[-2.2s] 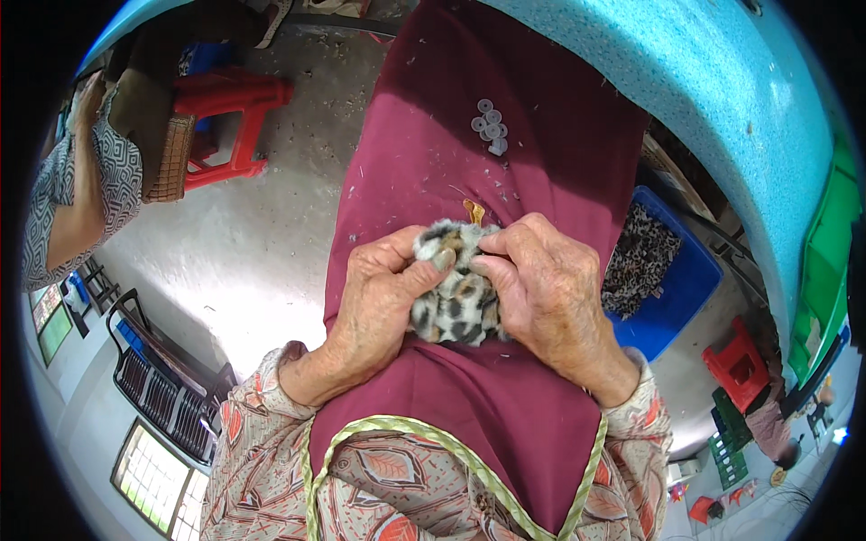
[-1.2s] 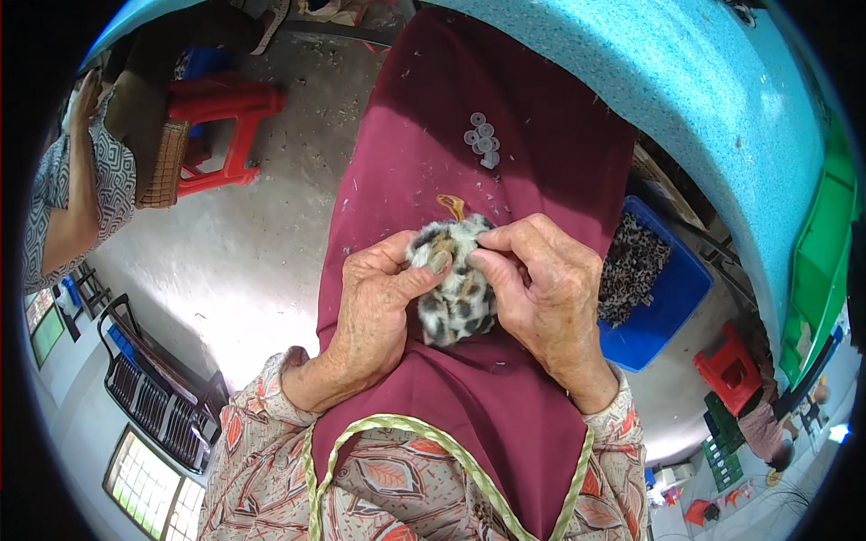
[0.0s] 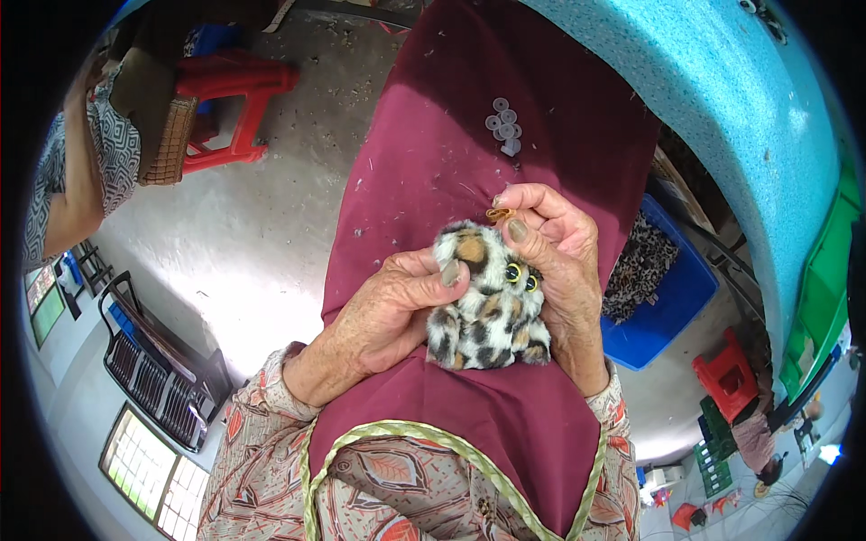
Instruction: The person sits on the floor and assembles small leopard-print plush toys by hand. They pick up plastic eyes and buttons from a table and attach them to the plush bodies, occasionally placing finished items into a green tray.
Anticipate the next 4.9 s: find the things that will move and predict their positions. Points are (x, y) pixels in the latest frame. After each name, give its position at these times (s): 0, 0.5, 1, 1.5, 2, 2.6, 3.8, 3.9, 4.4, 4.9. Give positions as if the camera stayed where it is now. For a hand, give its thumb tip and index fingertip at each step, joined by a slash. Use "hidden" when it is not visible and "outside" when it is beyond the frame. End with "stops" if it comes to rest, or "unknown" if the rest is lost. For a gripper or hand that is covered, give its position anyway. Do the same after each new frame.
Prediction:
leopard-print plush toy with yellow eyes: (484, 298) (479, 312) (486, 325) (484, 316) (487, 314) (492, 327) (486, 338) (480, 310) (458, 273) (459, 272)
left hand: (464, 273)/(490, 256) (465, 283)/(496, 271) (470, 299)/(502, 289) (480, 297)/(504, 276) (480, 291)/(506, 276) (481, 313)/(509, 284) (477, 322)/(500, 289) (463, 289)/(490, 258) (444, 263)/(467, 224) (450, 258)/(472, 220)
right hand: (504, 224)/(497, 200) (511, 236)/(495, 215) (502, 270)/(490, 241) (499, 263)/(490, 235) (511, 253)/(501, 225) (520, 266)/(509, 235) (504, 274)/(502, 251) (538, 256)/(543, 224) unknown

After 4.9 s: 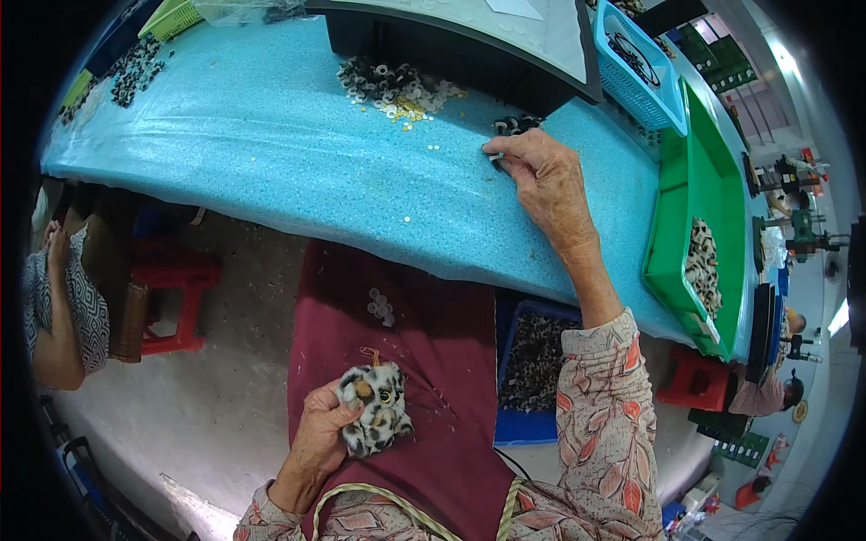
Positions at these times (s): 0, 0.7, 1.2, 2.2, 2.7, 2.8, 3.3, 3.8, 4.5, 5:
leopard-print plush toy with yellow eyes: (374, 410) (369, 406) (374, 398) (387, 411) (395, 439) (388, 443) (368, 462) (402, 473) (399, 471) (394, 467)
small black and white plastic toy part: (495, 158) (442, 289) (401, 388) hidden hidden hidden hidden hidden hidden hidden
left hand: (364, 402)/(373, 377) (353, 398)/(368, 378) (362, 389)/(377, 370) (388, 428)/(382, 408) (385, 449)/(388, 438) (379, 453)/(379, 444) (357, 451)/(360, 445) (377, 457)/(391, 451) (372, 456)/(384, 448) (365, 454)/(379, 446)
right hand: (506, 162)/(494, 146) (501, 154)/(506, 142) (407, 389)/(401, 375) (403, 412)/(402, 408) (415, 434)/(395, 420) (416, 444)/(403, 433) (399, 482)/(392, 476) (402, 328)/(400, 318) (397, 329)/(391, 319) (390, 348)/(386, 350)

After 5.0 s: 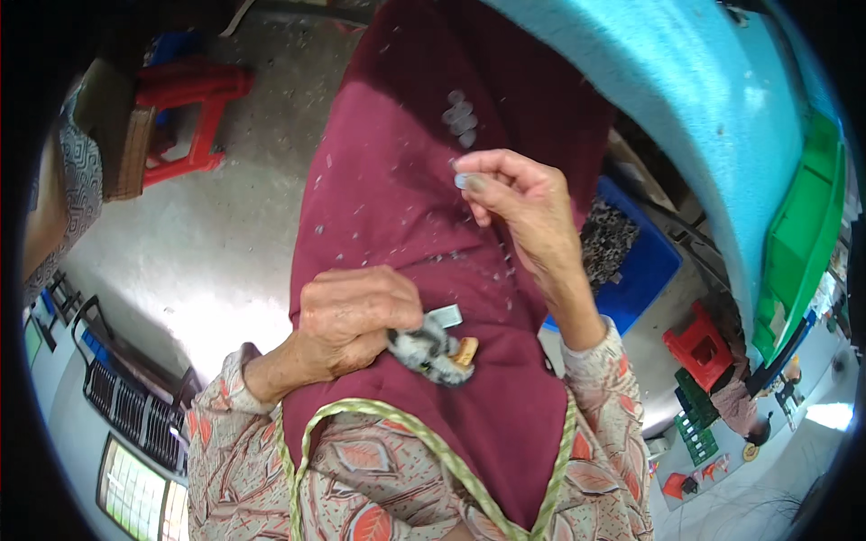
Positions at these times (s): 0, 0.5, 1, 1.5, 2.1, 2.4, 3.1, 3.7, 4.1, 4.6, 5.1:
leopard-print plush toy with yellow eyes: (430, 352) (425, 341) (425, 336) (418, 325) (424, 319) (415, 315) (567, 278) (797, 231) hidden hidden hidden
leopard-print plush toy without eyes: hidden hidden hidden hidden hidden hidden hidden hidden (817, 246) (633, 191) (527, 184)
translucent plastic washer: (463, 181) (412, 295) (413, 299) (413, 296) hidden hidden hidden hidden hidden hidden hidden
left hand: (393, 321)/(418, 317) (393, 326)/(407, 322) (385, 327)/(402, 314) (407, 302)/(414, 273) (405, 303)/(416, 280) (396, 297)/(406, 276) (453, 297)/(483, 242) (444, 227)/(454, 216) (426, 221)/(436, 208) (597, 181)/(611, 159) (493, 169)/(495, 127)
right hand: (470, 172)/(460, 173) (414, 285)/(412, 288) (423, 294)/(411, 290) (425, 297)/(420, 286) (418, 331)/(439, 304) (418, 317)/(426, 298) (600, 298)/(602, 290) (802, 257)/(813, 247) (825, 271)/(833, 265) (683, 233)/(702, 200) (584, 178)/(563, 155)

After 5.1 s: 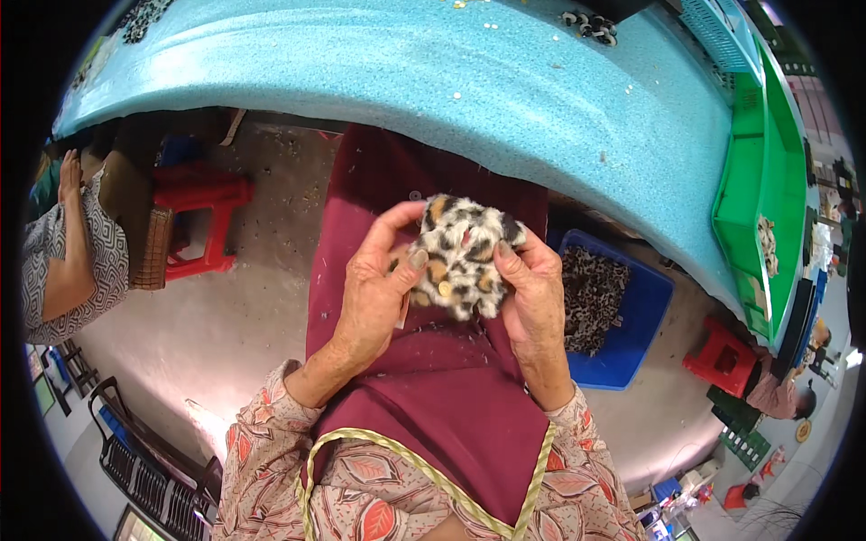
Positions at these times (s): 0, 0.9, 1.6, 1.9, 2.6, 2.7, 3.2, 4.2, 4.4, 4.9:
leopard-print plush toy without eyes: (460, 257) (426, 321) (422, 322) (416, 321) (421, 329) (420, 329) (415, 313) (405, 298) (395, 282) (405, 281)
left hand: (430, 252)/(432, 220) (420, 284)/(439, 284) (411, 292)/(430, 289) (416, 300)/(425, 290) (417, 314)/(428, 301) (421, 307)/(433, 293) (404, 288)/(415, 282) (390, 283)/(408, 259) (380, 251)/(398, 232) (394, 250)/(418, 232)
right hand: (500, 241)/(485, 227) (450, 267)/(449, 275) (452, 266)/(450, 278) (438, 280)/(439, 282) (443, 289)/(445, 293) (446, 288)/(445, 289) (623, 62)/(629, 51) (609, 74)/(601, 59) (584, 62)/(581, 54) (619, 79)/(625, 76)

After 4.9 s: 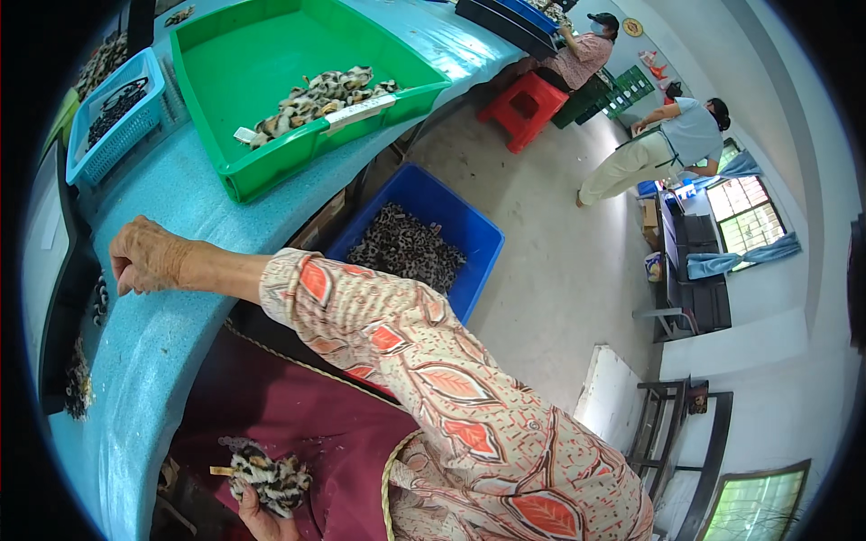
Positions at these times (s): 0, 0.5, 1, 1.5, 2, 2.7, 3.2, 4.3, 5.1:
leopard-print plush toy without eyes: (272, 479) (271, 490) (286, 494) (294, 489) (291, 494) (302, 494) (306, 493) (307, 529) (319, 513)
black and white plastic toy eye: hidden (244, 452) (278, 477) (287, 474) hidden hidden hidden hidden hidden
left hand: (243, 483)/(240, 456) (246, 485)/(249, 468) (263, 484)/(269, 472) (271, 476)/(278, 468) (281, 487)/(280, 476) (309, 486)/(294, 479) (307, 486)/(293, 481) (291, 522)/(293, 516) (313, 506)/(307, 505)
right hand: (125, 292)/(125, 281) (249, 452)/(238, 444) (284, 476)/(271, 474) (289, 470)/(277, 462) (287, 477)/(276, 471) (300, 476)/(294, 473) (268, 461)/(261, 462) (306, 513)/(302, 508) (319, 497)/(314, 495)

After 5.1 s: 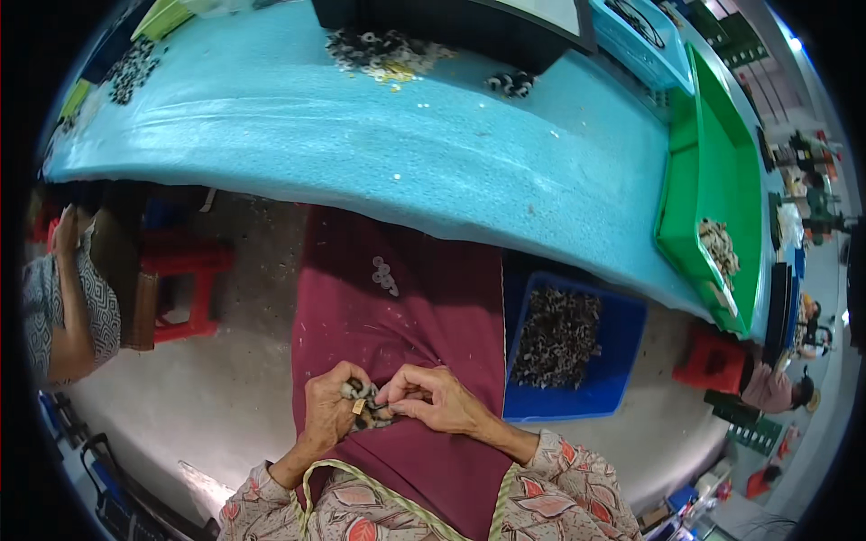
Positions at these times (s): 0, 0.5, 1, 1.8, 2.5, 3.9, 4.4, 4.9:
leopard-print plush toy without eyes: (367, 404) (390, 413) (389, 414) (378, 424) (380, 418) (384, 415) (381, 409) (388, 413)
translucent plastic washer: hidden hidden (385, 264) (373, 397) (376, 396) hidden hidden hidden
left hand: (363, 390)/(362, 385) (374, 408)/(380, 398) (384, 417)/(380, 403) (380, 433)/(375, 411) (377, 413)/(370, 403) (394, 420)/(381, 398) (396, 423)/(381, 395) (387, 420)/(380, 396)
right hand: (395, 404)/(395, 399) (416, 275)/(411, 271) (390, 260)/(384, 255) (382, 393)/(370, 389) (384, 396)/(377, 391) (387, 414)/(399, 408) (389, 409)/(394, 394) (389, 424)/(396, 402)

